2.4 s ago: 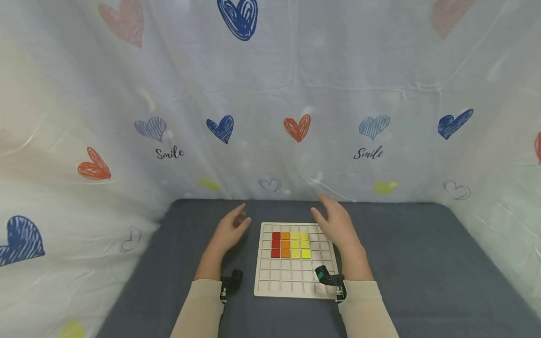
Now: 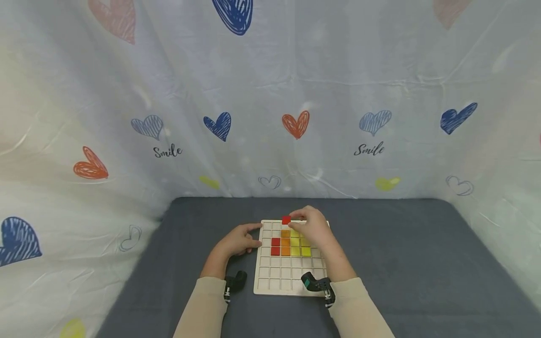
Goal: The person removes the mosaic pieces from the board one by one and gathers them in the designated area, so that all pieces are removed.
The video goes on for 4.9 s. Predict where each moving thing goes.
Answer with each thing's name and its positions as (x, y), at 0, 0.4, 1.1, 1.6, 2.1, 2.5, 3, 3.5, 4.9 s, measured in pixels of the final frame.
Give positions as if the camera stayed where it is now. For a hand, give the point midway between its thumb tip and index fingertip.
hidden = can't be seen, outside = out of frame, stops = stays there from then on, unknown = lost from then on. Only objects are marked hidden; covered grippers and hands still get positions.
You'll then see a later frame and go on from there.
red square tile: (287, 220) (306, 213) (332, 219) (337, 233) stops
right hand: (287, 221) (308, 214) (335, 219) (339, 232) (338, 232) (331, 220) (310, 217) (286, 227) (282, 227)

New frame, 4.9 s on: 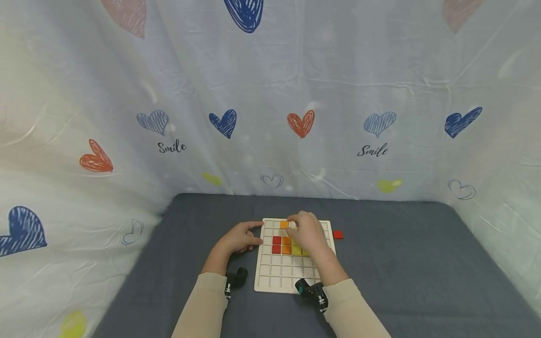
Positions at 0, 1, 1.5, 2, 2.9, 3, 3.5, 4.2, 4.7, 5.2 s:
orange square tile: (284, 224) (323, 207) (349, 217) (349, 232) stops
right hand: (284, 225) (325, 208) (350, 218) (352, 233) (342, 219) (339, 216) (316, 218) (295, 233) stops

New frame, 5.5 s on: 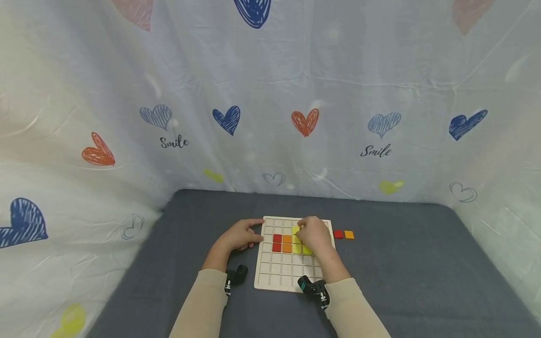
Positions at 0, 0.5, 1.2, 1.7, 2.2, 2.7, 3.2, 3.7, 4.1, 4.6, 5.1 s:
yellow square tile: (296, 229) (298, 220) (327, 205) (350, 207) (364, 217) (362, 234) stops
right hand: (296, 230) (298, 221) (329, 205) (352, 206) (365, 218) (366, 234) (366, 232) (357, 218) (342, 212) (320, 216) (307, 228)

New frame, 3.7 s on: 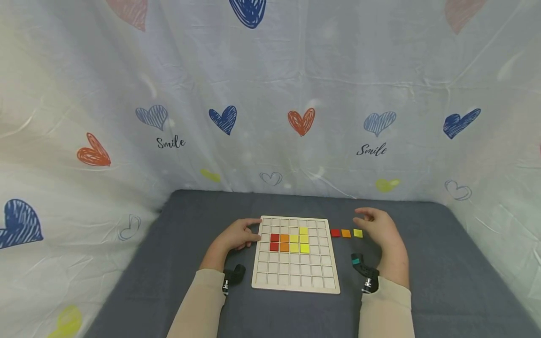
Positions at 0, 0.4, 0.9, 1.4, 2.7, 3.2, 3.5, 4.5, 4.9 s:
yellow square tile: (303, 230) (303, 230) (303, 230) (303, 230) (306, 220) (320, 211) (329, 208) (367, 219) (372, 228)
right hand: (354, 217) (339, 211) (317, 215) (305, 227) (308, 220) (322, 212) (331, 210) (370, 220) (376, 230)

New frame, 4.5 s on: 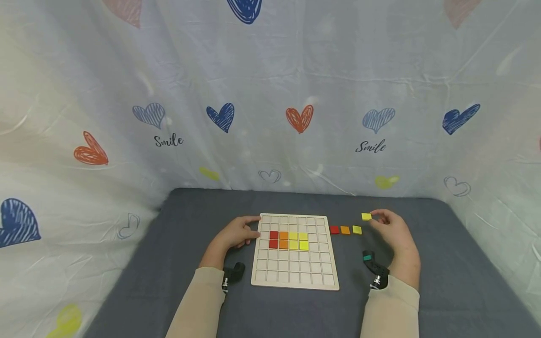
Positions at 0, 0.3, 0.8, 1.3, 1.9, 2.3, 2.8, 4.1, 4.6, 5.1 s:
yellow square tile: (366, 216) (371, 226) (369, 229) stops
red square tile: (274, 235) (274, 235) (274, 235) (274, 235) (274, 235) (274, 235) (274, 235) (272, 229) (290, 216) (313, 210)
right hand: (369, 218) (375, 227) (374, 227) (360, 211) (332, 205) (310, 209) (287, 222) (273, 229) (291, 217) (316, 210)

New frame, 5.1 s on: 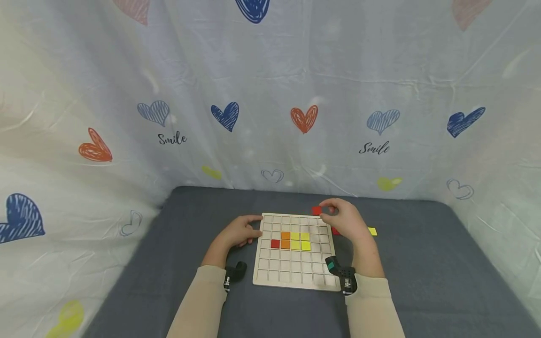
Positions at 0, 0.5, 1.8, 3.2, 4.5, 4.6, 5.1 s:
red square tile: (316, 210) (337, 222) (338, 242) stops
orange square tile: (286, 236) (286, 236) (286, 236) (286, 236) (286, 230) (289, 227) (312, 216)
right hand: (319, 211) (338, 222) (341, 214) (284, 236) (284, 233) (287, 230) (311, 218)

